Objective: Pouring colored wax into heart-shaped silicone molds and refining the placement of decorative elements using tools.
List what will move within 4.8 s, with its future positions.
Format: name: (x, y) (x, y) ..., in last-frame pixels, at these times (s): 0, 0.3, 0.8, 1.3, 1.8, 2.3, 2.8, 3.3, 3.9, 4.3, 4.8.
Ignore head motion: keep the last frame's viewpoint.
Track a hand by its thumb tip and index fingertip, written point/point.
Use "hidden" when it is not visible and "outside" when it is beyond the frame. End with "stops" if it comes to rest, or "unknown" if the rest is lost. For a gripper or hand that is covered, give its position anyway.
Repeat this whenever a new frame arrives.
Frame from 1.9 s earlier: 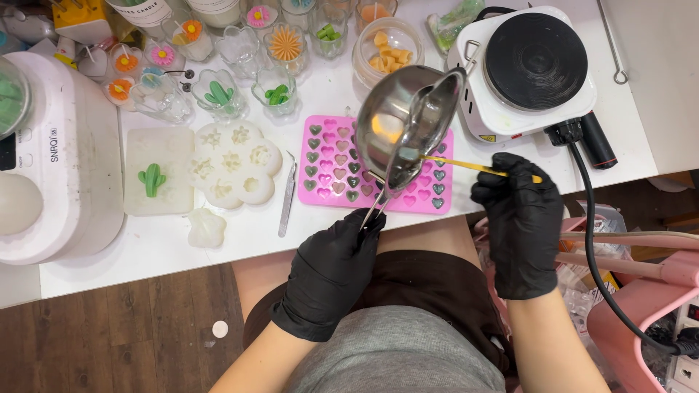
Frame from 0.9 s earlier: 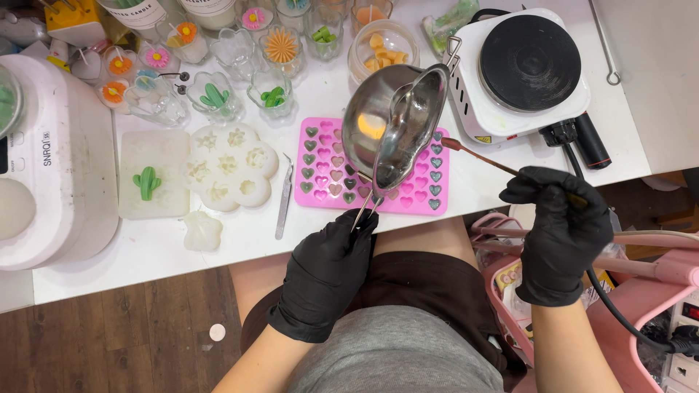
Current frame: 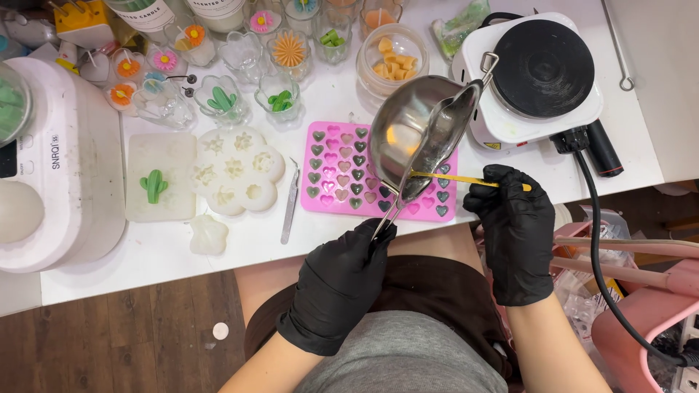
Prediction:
steel melting pot with wire handle: (421, 132) (395, 126) (391, 127) (421, 130) (420, 132) (387, 128) (395, 132) (414, 136) (394, 133) (384, 127) (487, 72)
long gold spoon: (470, 180) (517, 167) (514, 163) (501, 159) (469, 186) (521, 175) (506, 185) (496, 163) (496, 182) (509, 194) (663, 97)
left hand: (384, 245)/(388, 225) (373, 243)/(370, 220) (370, 244)/(369, 222) (381, 246)/(385, 227) (382, 248)/(386, 227) (366, 244)/(366, 221) (371, 244)/(369, 224) (374, 251)/(377, 232) (368, 246)/(366, 225) (367, 246)/(366, 223) (437, 173)/(451, 180)
right hand: (512, 179)/(493, 173) (577, 178)/(563, 166) (555, 175)/(553, 163) (542, 173)/(529, 166) (515, 182)/(494, 179) (575, 187)/(570, 174) (546, 199)/(542, 195) (546, 178)/(530, 171) (563, 193)/(553, 182) (550, 207)/(542, 205) outside/(688, 165)

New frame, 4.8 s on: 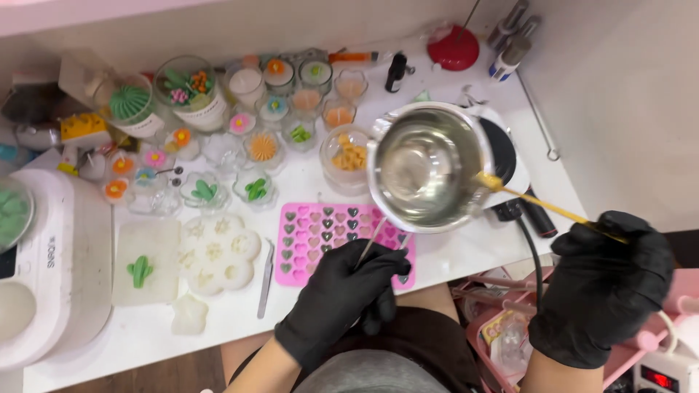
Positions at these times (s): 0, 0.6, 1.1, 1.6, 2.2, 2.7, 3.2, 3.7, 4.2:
steel melting pot with wire handle: (429, 167) (491, 126) (500, 131) stops
long gold spoon: (552, 207) (505, 141) (494, 139) (494, 139) (543, 160) (550, 153) (564, 153) (509, 143) (509, 143)
small flower-shaped glass cup: (255, 189) (255, 189) (255, 189) (313, 151) (410, 124) (498, 100) (407, 75) (289, 179) (288, 171)
bright green wax cactus: (256, 190) (256, 190) (256, 190) (310, 152) (405, 148) (479, 144) stops
left hand: (391, 264)/(405, 267) (420, 179)/(440, 185) (285, 187)/(231, 168) (338, 161)/(290, 120) (519, 115)/(530, 107) (501, 137)/(529, 71) (431, 113)/(417, 55) (307, 191)/(273, 159) (289, 221)/(263, 213)
right hand: (644, 252)/(607, 237) (566, 169)/(561, 162) unknown

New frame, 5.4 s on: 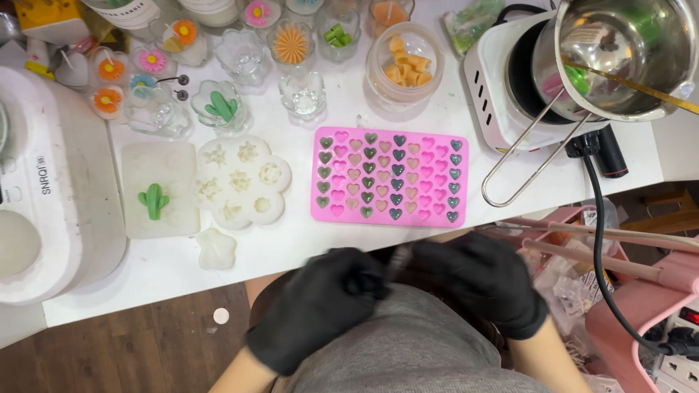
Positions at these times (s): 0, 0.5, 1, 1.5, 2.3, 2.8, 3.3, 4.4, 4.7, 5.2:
curved metal tweezers: (399, 262) (527, 216) (458, 207) (455, 211) (452, 211) (451, 212) (455, 208) (454, 201) (454, 204) (454, 208)
left hand: (367, 294)/(370, 273) (422, 260)/(418, 241) (397, 237)/(409, 217) (395, 235)/(407, 217) (391, 234)/(409, 216) (391, 234)/(409, 215) (398, 236)/(410, 216) stops
right hand: (442, 266)/(428, 239) (496, 220)/(500, 207) (445, 210)/(451, 199) (446, 214)/(447, 202) (445, 215)/(445, 203) (445, 216)/(445, 204) (448, 212)/(447, 200) (451, 206)/(451, 195) (449, 209)/(449, 198) (448, 213)/(448, 202)

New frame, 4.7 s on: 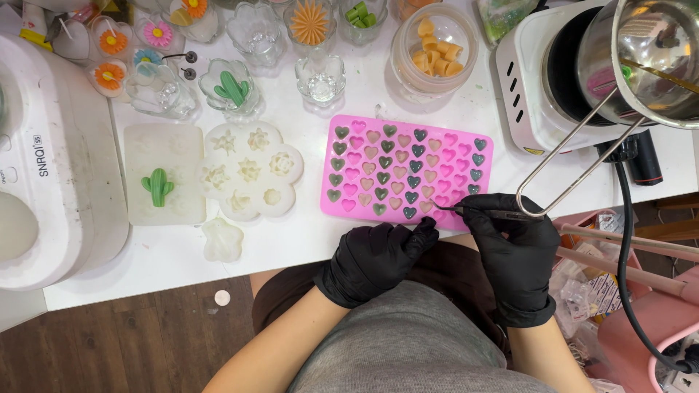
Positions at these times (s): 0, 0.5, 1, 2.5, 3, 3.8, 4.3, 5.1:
curved metal tweezers: (489, 213) (489, 217) (475, 225) (460, 221) (466, 218) outside outside (573, 159)
right hand: (472, 212)/(473, 201) (471, 216)/(472, 205) (458, 223)/(459, 212) (450, 224)/(439, 211) (454, 219)/(445, 208) outside (678, 32)/(698, 29) (561, 283)/(569, 275)

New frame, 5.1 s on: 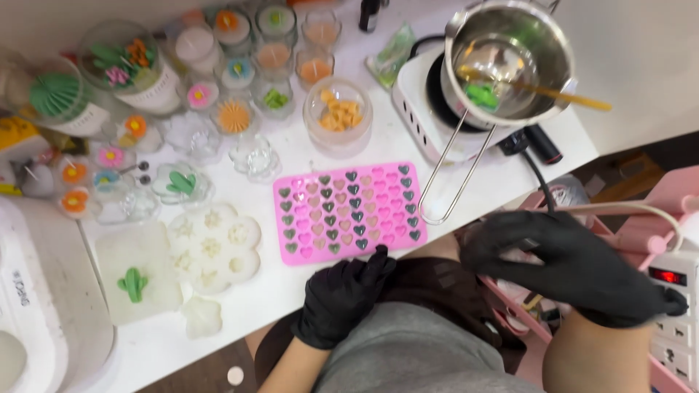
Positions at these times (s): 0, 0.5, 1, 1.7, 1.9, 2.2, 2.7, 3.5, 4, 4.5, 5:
curved metal tweezers: (478, 159) (457, 218) (456, 218) (462, 235) (455, 235) (466, 209) (442, 201) (455, 188) (457, 187) (451, 180) (396, 204)
left hand: (382, 264)/(381, 243) (395, 256)/(395, 236) (395, 253)/(395, 232) (395, 253)/(394, 231) (396, 252)/(394, 231) (393, 254)/(395, 234) (390, 255)/(397, 235) (396, 254)/(396, 234) (396, 255)/(395, 234) (393, 259)/(396, 239) (325, 262)/(311, 245)
right hand: (487, 262)/(490, 254) (453, 224)/(458, 213) (451, 225)/(456, 212) (449, 238)/(450, 230) (449, 237)/(447, 228) (451, 216)/(455, 206) (439, 205)/(434, 196) (443, 190)/(451, 179) (447, 191)/(452, 177) (443, 187)/(452, 172) (387, 212)/(391, 197)

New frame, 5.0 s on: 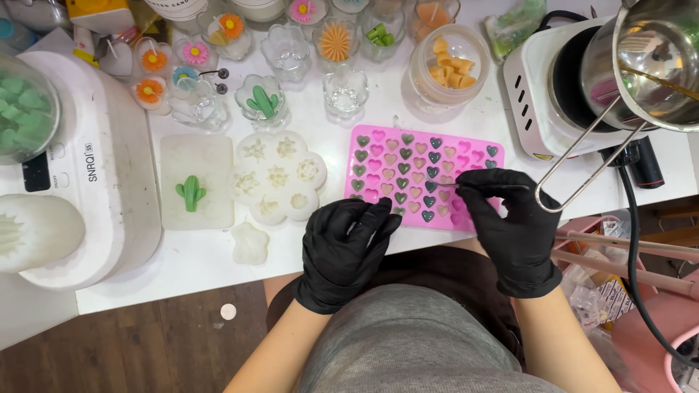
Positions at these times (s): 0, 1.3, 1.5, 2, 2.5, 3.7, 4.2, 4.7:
curved metal tweezers: (481, 186) (485, 183) (487, 179) (487, 173) (488, 180) (492, 177) stops
right hand: (466, 192)/(478, 177) (466, 185)/(482, 173) (469, 181)/(479, 169) stops

